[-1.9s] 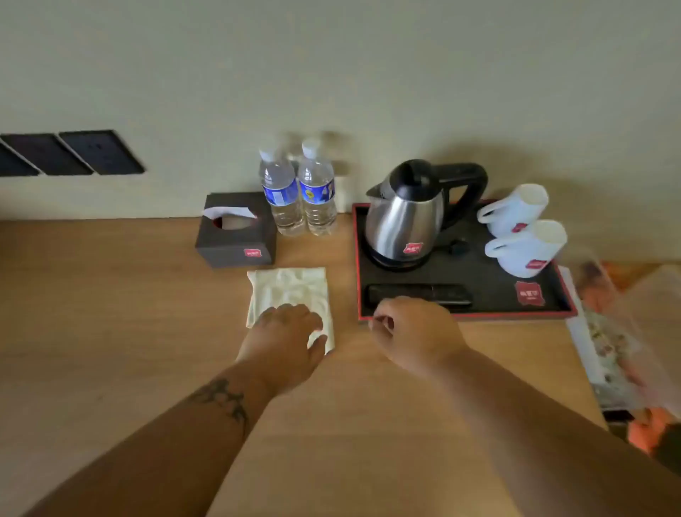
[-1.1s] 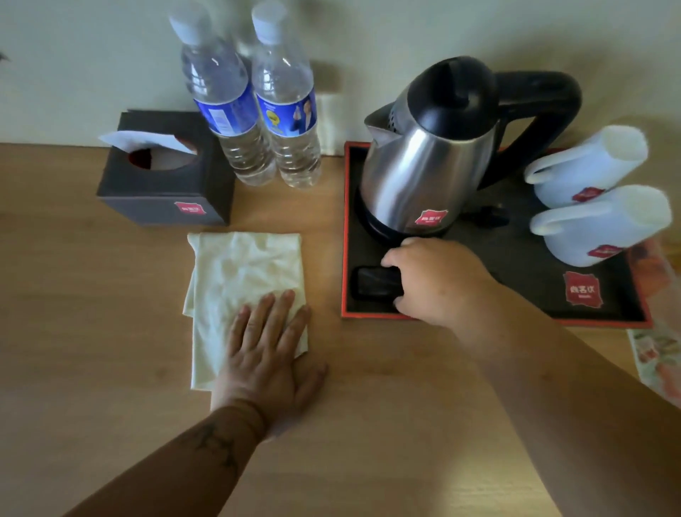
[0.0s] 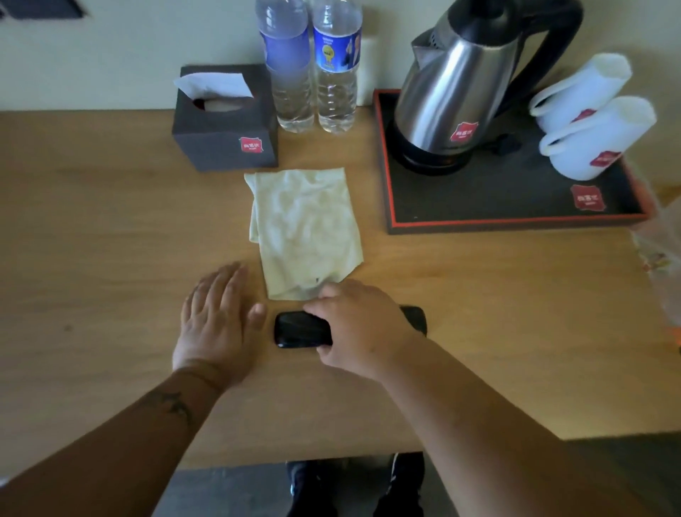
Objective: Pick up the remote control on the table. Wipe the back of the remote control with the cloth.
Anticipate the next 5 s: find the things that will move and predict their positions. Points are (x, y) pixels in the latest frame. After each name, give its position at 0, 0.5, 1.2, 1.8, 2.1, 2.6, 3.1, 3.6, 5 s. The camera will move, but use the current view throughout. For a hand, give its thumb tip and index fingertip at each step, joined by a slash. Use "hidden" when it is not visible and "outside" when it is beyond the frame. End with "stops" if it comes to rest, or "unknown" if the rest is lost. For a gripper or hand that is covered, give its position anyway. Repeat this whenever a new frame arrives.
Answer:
black remote control: (350, 325) (339, 326) (339, 314) (343, 314) (343, 314) (335, 319) (341, 314) (339, 314) (345, 313)
pale yellow cloth: (304, 230) (301, 228) (439, 270) (396, 325) (402, 325) (374, 329) (402, 336) (395, 351) (409, 337)
left hand: (259, 303)/(241, 273) (291, 359)/(287, 304) (309, 348)/(293, 289) (337, 333)/(327, 295) (340, 334)/(330, 293) (337, 330)/(323, 306) (339, 333)/(329, 294) stops
right hand: (316, 344)/(308, 313) (269, 252)/(311, 210) (449, 259)/(448, 212) (346, 338)/(347, 292) (370, 319)/(358, 302) (339, 333)/(334, 296) (377, 314)/(377, 298) (379, 347)/(371, 324) (414, 320)/(405, 291)

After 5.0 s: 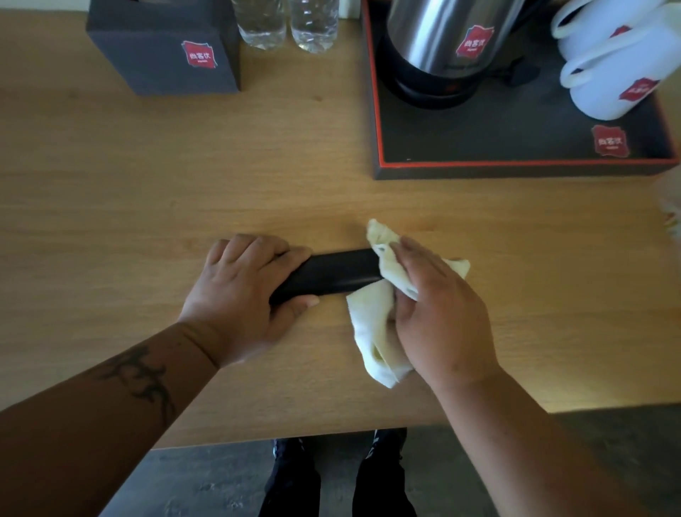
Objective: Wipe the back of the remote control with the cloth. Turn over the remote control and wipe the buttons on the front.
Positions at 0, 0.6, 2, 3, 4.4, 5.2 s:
black remote control: (321, 273) (319, 273) (321, 290) (304, 257) (327, 256) (330, 253)
pale yellow cloth: (396, 301) (349, 321) (367, 269) (343, 255) (308, 281) (389, 279)
left hand: (312, 294)/(301, 249) (311, 294)/(299, 251) (291, 296)/(281, 232) (294, 281)/(282, 238) (284, 276)/(284, 241) (296, 273)/(283, 235)
right hand: (402, 280)/(392, 246) (336, 312)/(330, 270) (357, 222)/(345, 186) (353, 242)/(361, 190) (317, 272)/(297, 249) (394, 259)/(381, 230)

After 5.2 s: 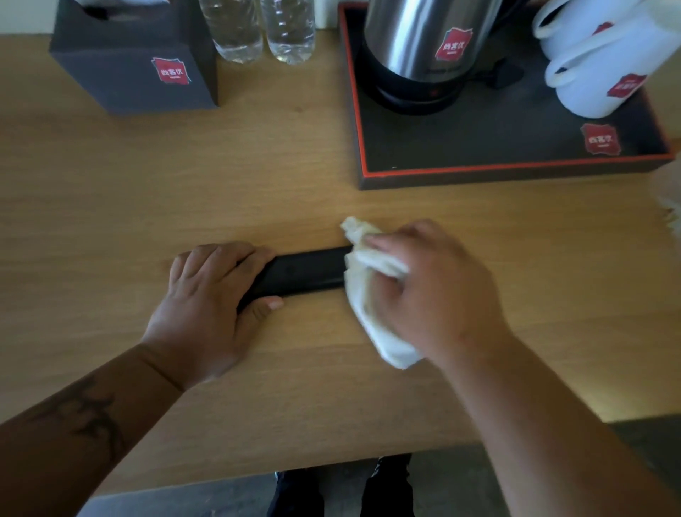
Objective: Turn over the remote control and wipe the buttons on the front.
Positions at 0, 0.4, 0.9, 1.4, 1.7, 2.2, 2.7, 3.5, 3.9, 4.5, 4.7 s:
black remote control: (315, 270) (311, 253) (281, 240) (289, 247) (296, 269) (299, 273) (303, 272) (301, 281) (297, 279) (294, 282) (295, 284)
pale yellow cloth: (378, 294) (452, 299) (359, 317) (317, 329) (406, 254) (313, 275) (390, 260) (338, 303) (358, 362) (304, 312) (305, 315)
left hand: (279, 292)/(266, 252) (269, 254)/(280, 256) (243, 279)/(224, 222) (248, 285)/(234, 233) (254, 314)/(237, 258) (258, 314)/(240, 268) (257, 314)/(241, 267) (270, 318)/(250, 271) (269, 315)/(247, 271) (271, 320)/(245, 279) (270, 320)/(245, 278)
right hand: (381, 274)/(366, 243) (458, 273)/(446, 244) (348, 308)/(340, 262) (301, 309)/(273, 280) (400, 241)/(403, 179) (309, 273)/(307, 252) (390, 249)/(381, 233) (332, 288)/(319, 237) (339, 336)/(340, 333) (300, 290)/(297, 274) (301, 291)/(302, 280)

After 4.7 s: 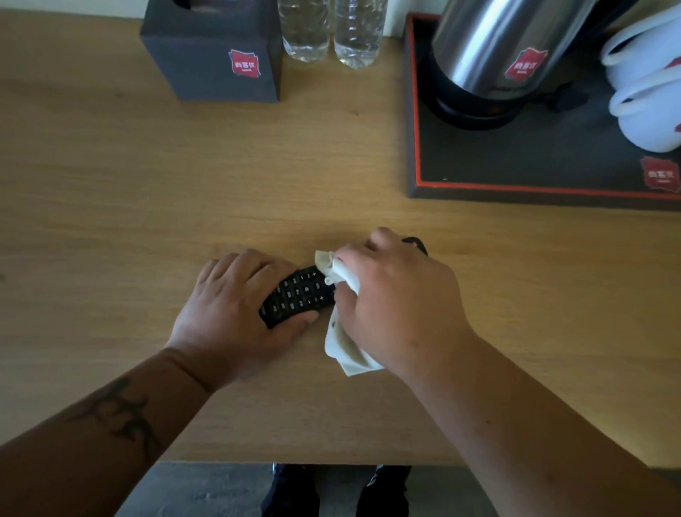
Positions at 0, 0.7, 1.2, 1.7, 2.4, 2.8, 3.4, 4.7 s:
black remote control: (336, 282) (339, 280) (338, 275) (336, 279) (323, 268) (325, 268) (315, 284) (317, 282)
pale yellow cloth: (347, 313) (359, 332) (300, 303) (403, 283) (382, 300) (437, 303) (313, 284) (393, 291)
left hand: (310, 314)/(288, 270) (311, 314)/(290, 270) (295, 308)/(281, 279) (310, 313)/(289, 268) (350, 369)/(325, 264) (330, 308)/(344, 234) (304, 300)/(288, 266) (317, 306)/(296, 258)
right hand: (346, 290)/(347, 279) (352, 315)/(352, 311) (294, 313)/(289, 261) (393, 253)/(404, 217) (363, 236)/(356, 230) (426, 262)/(437, 244) (308, 293)/(310, 262) (392, 323)/(378, 297)

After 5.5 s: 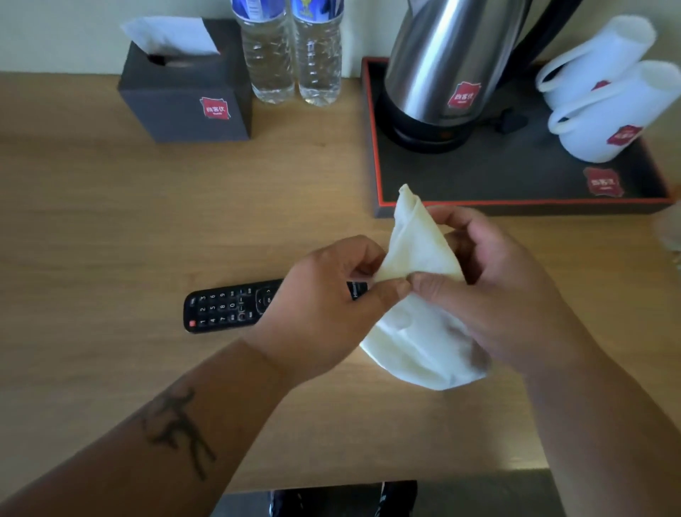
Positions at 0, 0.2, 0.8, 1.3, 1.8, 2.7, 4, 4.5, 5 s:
black remote control: (277, 300) (277, 300) (277, 300) (277, 300) (282, 299) (288, 291) stops
pale yellow cloth: (421, 304) (428, 323) (439, 349) (439, 316) (406, 332) (386, 350) (391, 349) (390, 331) (376, 331)
left hand: (406, 281)/(397, 277) (402, 274)/(393, 252) (420, 297)/(413, 291) (419, 245)/(387, 236) (305, 292)/(293, 275) (299, 313)/(276, 271) stops
right hand: (405, 279)/(417, 219) (412, 283)/(429, 269) (388, 352)/(364, 269) (468, 302)/(420, 262) (420, 288)/(422, 304) (381, 304)/(382, 309) (367, 276)/(395, 288) (361, 254)/(379, 263) (350, 250)/(364, 264)

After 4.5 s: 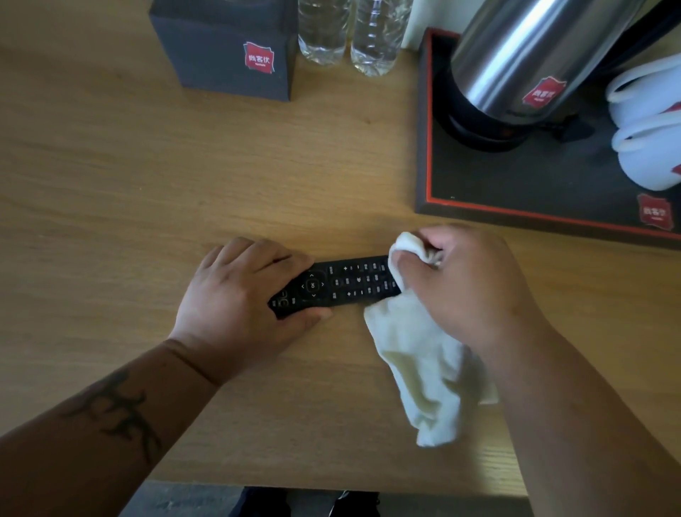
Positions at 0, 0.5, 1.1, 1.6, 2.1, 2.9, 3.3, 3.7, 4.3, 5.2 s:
pale yellow cloth: (424, 341) (410, 340) (415, 366) (404, 352) (405, 366) (410, 349) (414, 348) (422, 348) (430, 347) (422, 355)
right hand: (405, 253)/(420, 266) (394, 248)/(406, 265) (399, 295)/(409, 311) (381, 290)/(378, 264) (388, 304)/(377, 283) (390, 276)/(374, 270) (373, 281)/(365, 266) (382, 276)/(371, 257) (408, 306)/(400, 315) (380, 304)/(367, 311)

